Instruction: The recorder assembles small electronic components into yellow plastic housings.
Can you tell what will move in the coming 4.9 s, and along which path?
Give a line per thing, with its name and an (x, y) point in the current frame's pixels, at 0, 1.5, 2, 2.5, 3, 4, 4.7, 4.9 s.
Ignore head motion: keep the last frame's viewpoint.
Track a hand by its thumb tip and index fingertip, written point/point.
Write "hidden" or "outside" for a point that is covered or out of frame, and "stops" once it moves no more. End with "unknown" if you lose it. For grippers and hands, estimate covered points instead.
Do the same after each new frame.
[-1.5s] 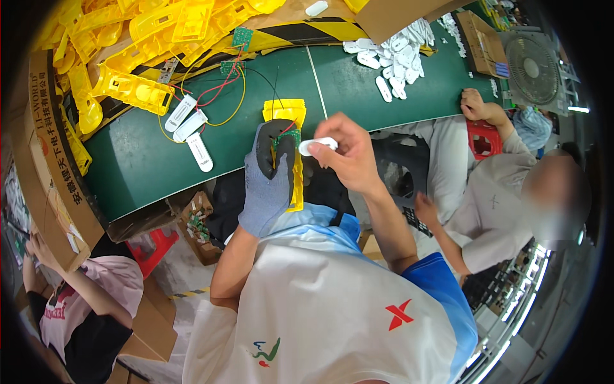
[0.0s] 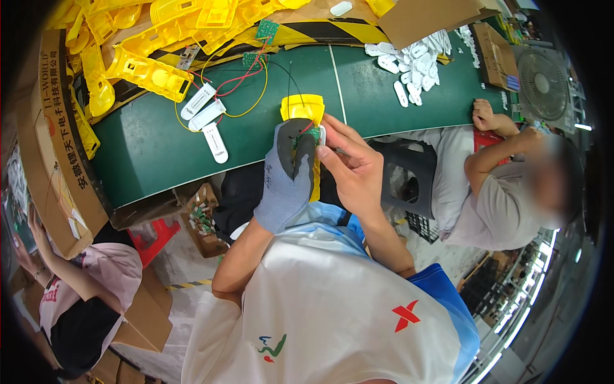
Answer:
yellow plastic housing: (305, 147) (309, 151) (331, 141) (465, 93) (479, 90) hidden hidden hidden
green circuit board with wires and white module: (312, 135) (316, 141) (335, 149) (466, 88) (481, 80) hidden hidden hidden
green circuit board with wires and white module: hidden hidden hidden hidden hidden hidden (224, 140) (203, 169)
white oval plastic cover: (321, 136) (321, 133) (421, 101) (471, 90) hidden hidden hidden hidden
left hand: (311, 143)/(307, 124) (310, 144)/(307, 128) (334, 157)/(328, 124) (279, 176)/(266, 131) (222, 153)/(195, 143) (123, 146)/(102, 126) (137, 115)/(103, 70) (133, 117)/(94, 76)
right hand: (320, 150)/(324, 119) (322, 147)/(321, 126) (334, 170)/(343, 127) (457, 107)/(471, 96) (423, 87)/(440, 76) (298, 71)/(283, 48) (261, 85)/(237, 53) (221, 128)/(197, 101)

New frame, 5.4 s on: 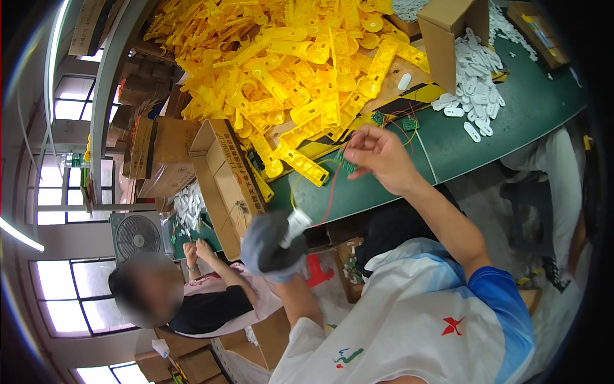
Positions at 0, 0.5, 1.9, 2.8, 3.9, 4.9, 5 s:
yellow plastic housing: (302, 164) (302, 164) (322, 200) (371, 188) (372, 190) stops
green circuit board with wires and white module: (347, 163) (342, 214) (366, 244) (373, 173) (372, 176) stops
left hand: (294, 226)/(277, 219) (350, 228)/(330, 209) (335, 199)/(315, 176) (354, 179)/(375, 167) (364, 180)/(371, 172) (369, 178)/(358, 162) (369, 177)/(361, 160)
right hand: (347, 156)/(351, 151) (346, 215)/(337, 196) (376, 237)/(373, 230) (378, 171)/(379, 166) (380, 173)/(384, 177) (475, 135)/(482, 128) (474, 134)/(480, 127)

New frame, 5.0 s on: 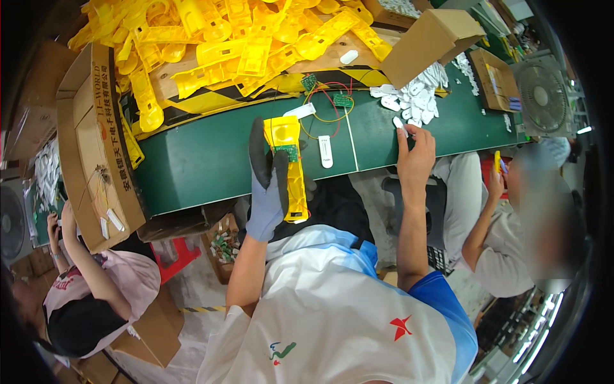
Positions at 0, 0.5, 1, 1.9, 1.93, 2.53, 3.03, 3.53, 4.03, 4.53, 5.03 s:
yellow plastic housing: (290, 169) (294, 171) (296, 170) (298, 167) (298, 167) (296, 169) (363, 173) (470, 132) stops
yellow plastic housing: (256, 51) (256, 51) (256, 51) (256, 51) (256, 51) (256, 51) (256, 51) (250, 48) (164, 72) (233, 148) (215, 138)
green circuit board with wires and white module: (286, 154) (294, 154) (298, 156) (301, 155) (301, 155) (301, 155) (412, 135) (471, 128) (468, 122) stops
green circuit board with wires and white module: (342, 100) (342, 100) (342, 100) (342, 100) (342, 100) (342, 100) (342, 100) (342, 100) (342, 100) (335, 91) (359, 90)
white oval plastic cover: (400, 126) (327, 174) (314, 155) (309, 154) (309, 154) (308, 155) hidden hidden hidden hidden hidden
left hand: (283, 151)/(270, 128) (292, 160)/(287, 134) (292, 161)/(290, 143) (301, 161)/(292, 146) (301, 161)/(292, 146) (303, 165)/(296, 151) (371, 222)/(367, 166) (271, 60)/(226, 38) (209, 90)/(184, 74) (234, 162)/(240, 139) (252, 148)/(227, 120)
right hand: (402, 132)/(410, 128) (330, 165)/(333, 166) (305, 169)/(307, 155) (310, 168)/(305, 143) (309, 169)/(305, 144) (311, 169)/(308, 148) (361, 202)/(374, 154) (461, 135)/(475, 126) (450, 125)/(460, 117) (340, 98)/(344, 87) (339, 106)/(359, 92)

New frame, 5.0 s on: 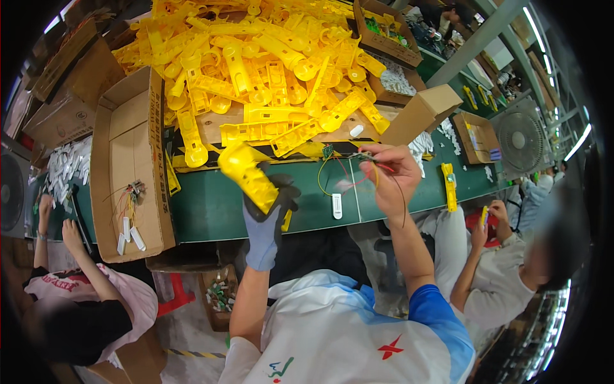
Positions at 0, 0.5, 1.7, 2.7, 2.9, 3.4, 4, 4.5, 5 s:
yellow plastic housing: (256, 184) (307, 188) (302, 190) (303, 194) (301, 197) (299, 198) (303, 201) (299, 201) (311, 200)
green circuit board with wires and white module: (369, 157) (339, 166) (315, 187) (310, 184) (306, 187) (303, 184) (307, 189) (300, 189) (313, 190)
left hand: (287, 195)/(268, 171) (306, 203)/(300, 165) (296, 190)/(302, 180) (301, 195)/(303, 187) (298, 195)/(300, 189) (294, 190)/(299, 188) (291, 197)/(298, 194) (293, 187)/(307, 193) (309, 189)/(312, 180)
right hand: (356, 168)/(369, 158) (344, 185)/(341, 172) (324, 191)/(324, 186) (319, 187)/(318, 182) (316, 187)/(316, 185) (318, 186)/(318, 188) (318, 191)/(326, 196) (367, 176)/(368, 172) (367, 184)/(369, 175)

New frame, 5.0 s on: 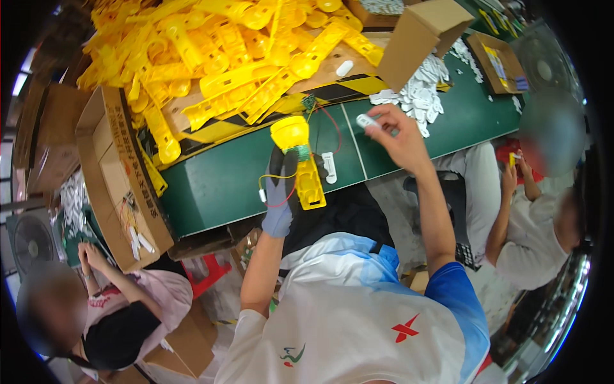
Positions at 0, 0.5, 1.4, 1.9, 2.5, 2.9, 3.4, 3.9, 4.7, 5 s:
yellow plastic housing: (301, 163) (293, 167) (288, 160) (285, 163) (284, 169) (291, 167) (295, 168) (291, 161) (275, 164) (262, 184)
green circuit board with wires and white module: (300, 153) (294, 157) (289, 150) (289, 152) (291, 155) (301, 153) (306, 155) (301, 149) (292, 144) (267, 160)
white oval plastic cover: (368, 123) (322, 161) (320, 155) (314, 146) (317, 145) (319, 149) (321, 151) (313, 148) (263, 138) (253, 150)
left hand: (292, 154)/(298, 140) (297, 155)/(295, 146) (293, 155)/(283, 140) (300, 153)/(287, 137) (301, 156)/(291, 135) (314, 157)/(307, 143) (315, 162)/(311, 146) (313, 160)/(308, 142) (212, 120)/(213, 85) (202, 140)/(225, 125)
right hand: (368, 132)/(369, 119) (320, 162)/(318, 158) (326, 156)/(322, 150) (319, 156)/(315, 148) (319, 162)/(313, 135) (324, 163)/(314, 139) (326, 164)/(317, 145) (323, 160)/(316, 139) (266, 183)/(262, 138) (297, 182)/(292, 164)

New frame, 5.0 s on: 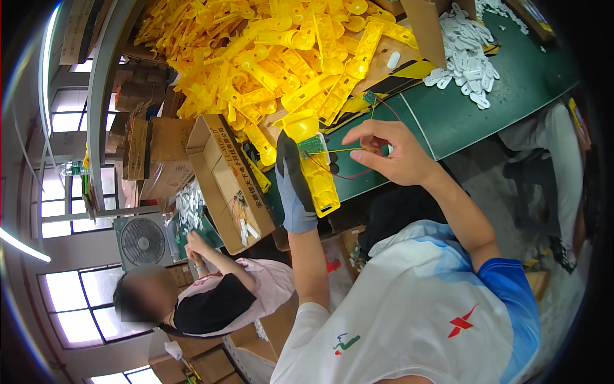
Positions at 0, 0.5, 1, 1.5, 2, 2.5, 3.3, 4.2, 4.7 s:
yellow plastic housing: (313, 163) (320, 168) (324, 166) (338, 156) (396, 180) (430, 157) (510, 67) (510, 67) hidden
green circuit board with wires and white module: (311, 146) (320, 154) (326, 156) (366, 166) (405, 177) (437, 151) (504, 55) (504, 55) hidden
green circuit board with wires and white module: (369, 98) (369, 98) (369, 98) (369, 98) (369, 98) (369, 98) (369, 98) (384, 106) (378, 127)
white oval plastic cover: (323, 145) (332, 154) (333, 154) (347, 161) (414, 189) (446, 163) hidden hidden hidden
left hand: (280, 142)/(301, 129) (297, 152)/(303, 135) (306, 161)/(298, 142) (335, 170)/(314, 138) (401, 177)/(395, 145) (426, 157)/(418, 134) (399, 170)/(392, 152) (388, 201)/(382, 191) (390, 192)/(379, 176)
right hand: (356, 164)/(350, 150) (355, 177)/(357, 165) (344, 177)/(346, 169) (368, 175)/(370, 168) (425, 103)/(419, 92) (445, 181)/(444, 150) (450, 86)/(447, 72) (390, 108)/(388, 100) (384, 131)/(379, 120)

